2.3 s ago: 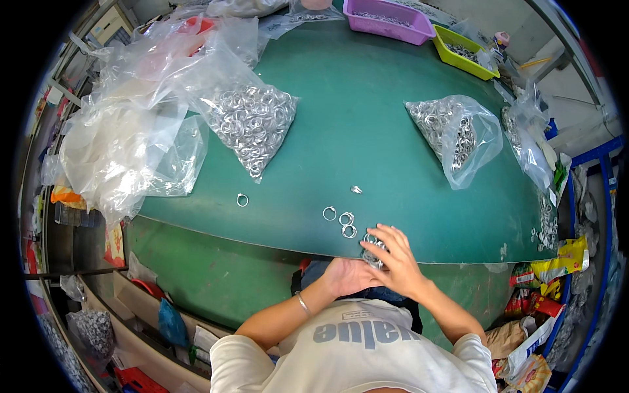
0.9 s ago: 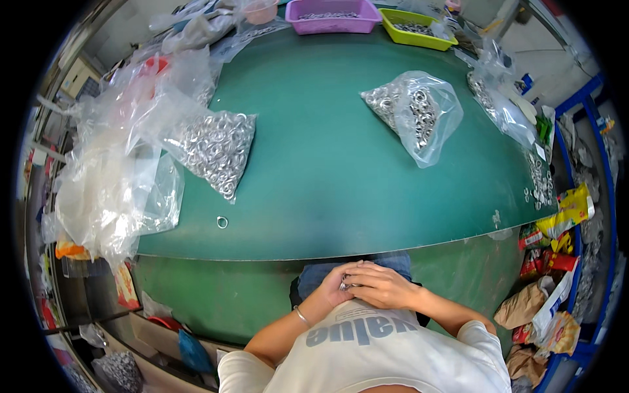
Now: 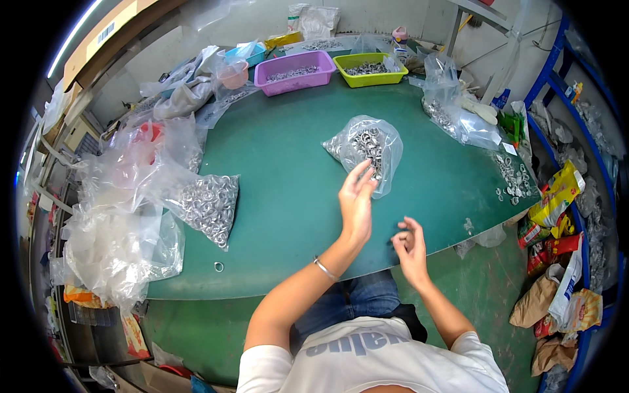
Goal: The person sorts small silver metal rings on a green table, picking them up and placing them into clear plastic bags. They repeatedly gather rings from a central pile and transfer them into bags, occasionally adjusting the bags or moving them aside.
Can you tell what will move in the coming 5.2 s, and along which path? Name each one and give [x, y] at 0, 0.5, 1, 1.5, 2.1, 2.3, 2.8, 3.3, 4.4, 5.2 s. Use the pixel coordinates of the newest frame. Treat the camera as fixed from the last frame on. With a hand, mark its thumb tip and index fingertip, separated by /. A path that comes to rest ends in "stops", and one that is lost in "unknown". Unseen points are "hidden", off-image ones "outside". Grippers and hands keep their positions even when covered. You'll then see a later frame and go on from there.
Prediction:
silver metal ring: hidden hidden hidden hidden [375, 195] [376, 211] hidden hidden hidden hidden
left hand: [370, 179]/[363, 159] [358, 164]/[345, 156] [360, 163]/[354, 155] [368, 175]/[360, 159] [373, 209]/[367, 177] [376, 224]/[376, 196] [167, 176]/[159, 164] [141, 167]/[137, 157] [339, 144]/[340, 144] [350, 174]/[335, 153]
right hand: [393, 239]/[404, 217] [378, 168]/[385, 169] [389, 164]/[396, 155] [380, 155]/[381, 150] [386, 189]/[376, 195] [383, 202]/[375, 211] [368, 240]/[365, 245] [396, 208]/[395, 202] [398, 155]/[391, 153] [364, 145]/[365, 140]

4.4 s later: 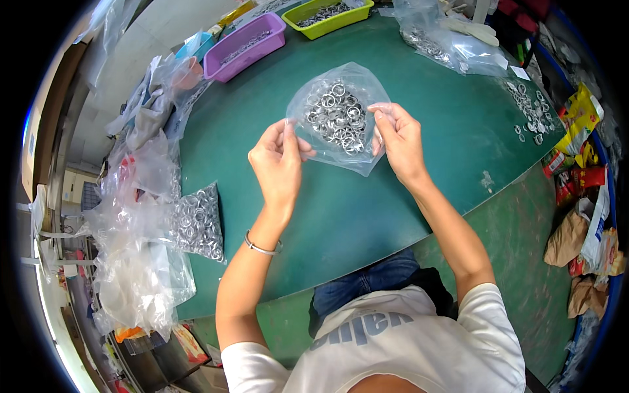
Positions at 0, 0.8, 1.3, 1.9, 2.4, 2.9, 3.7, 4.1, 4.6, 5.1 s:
wide-mouthed clear plastic bag of silver rings: [336, 116] [330, 129] [330, 129] [330, 129] [325, 120] [299, 78] [314, 172] [342, 168] [379, 179] [224, 179]
small silver ring: [223, 282] [223, 282] [223, 282] [223, 282] [223, 282] [223, 282] [223, 282] [238, 274] [225, 281] [231, 297]
left hand: [292, 125]/[297, 122] [318, 157]/[293, 135] [321, 165]/[296, 142] [335, 169]/[308, 152] [330, 149]/[335, 185] [298, 81]/[326, 121] [261, 204]/[277, 216] [254, 273]/[240, 269] [239, 280]/[236, 275] [243, 296]/[240, 288]
right hand: [375, 113]/[366, 112] [332, 109]/[332, 103] [368, 139]/[358, 144] [387, 128]/[398, 106] [373, 135]/[366, 131] [374, 53]/[361, 67] [340, 153]/[345, 143] [376, 144]/[389, 128] [417, 177]/[424, 165] [238, 125]/[252, 143]

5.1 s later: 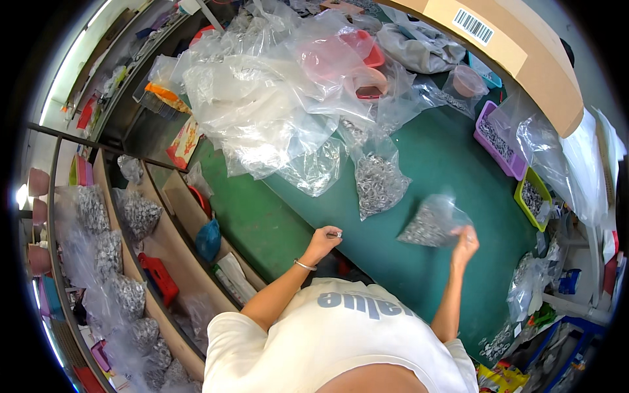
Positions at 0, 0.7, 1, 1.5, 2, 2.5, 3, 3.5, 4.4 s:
wide-mouthed clear plastic bag of silver rings: [433, 223] [422, 207] stops
small silver ring: [336, 235] [244, 244] [174, 273] [160, 290] [149, 315] [139, 334] [151, 336] [168, 343] [164, 336]
left hand: [339, 240]/[340, 232] [256, 244]/[239, 229] [191, 271]/[173, 261] [174, 286]/[159, 282] [160, 311]/[149, 319] [150, 328]/[142, 345] [161, 330]/[154, 341] [176, 336]/[169, 342] [171, 330]/[165, 335]
right hand: [467, 226]/[456, 232] [436, 185]/[454, 172] [211, 250]/[209, 242] [71, 334]/[74, 325] [53, 295]/[54, 293] [68, 282]/[65, 285] [111, 334]/[109, 339] [135, 336]/[137, 338] [142, 330]/[139, 327]

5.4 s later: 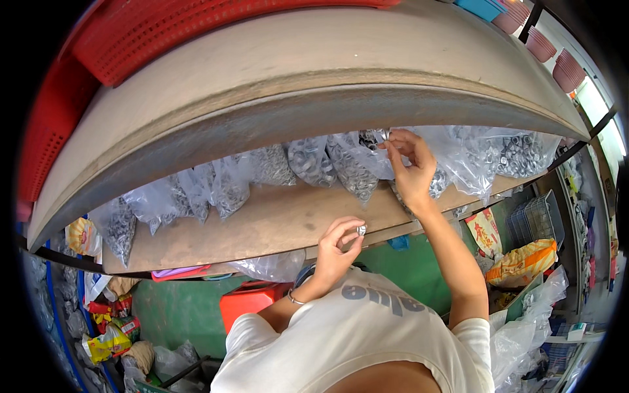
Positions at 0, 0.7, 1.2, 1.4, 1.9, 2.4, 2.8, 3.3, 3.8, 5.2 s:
wide-mouthed clear plastic bag of silver rings: hidden hidden outside outside outside outside outside outside outside [322, 348]
small silver ring: [362, 230] [332, 213] hidden hidden hidden hidden hidden hidden hidden hidden
small silver ring: [384, 136] [335, 211] hidden hidden hidden hidden hidden hidden hidden hidden
left hand: [360, 239]/[363, 222] [337, 222]/[324, 206] [288, 293]/[282, 286] [301, 321]/[298, 319] [320, 330]/[322, 326] [343, 324]/[345, 319] [353, 347]/[356, 341] outside outside outside
right hand: [388, 143]/[391, 132] [333, 218]/[327, 200] [285, 54]/[288, 40] [289, 32]/[294, 22] [279, 16]/[280, 12] [297, 22]/[285, 23] [266, 72]/[252, 62] [213, 298]/[161, 292] outside [316, 354]/[300, 355]

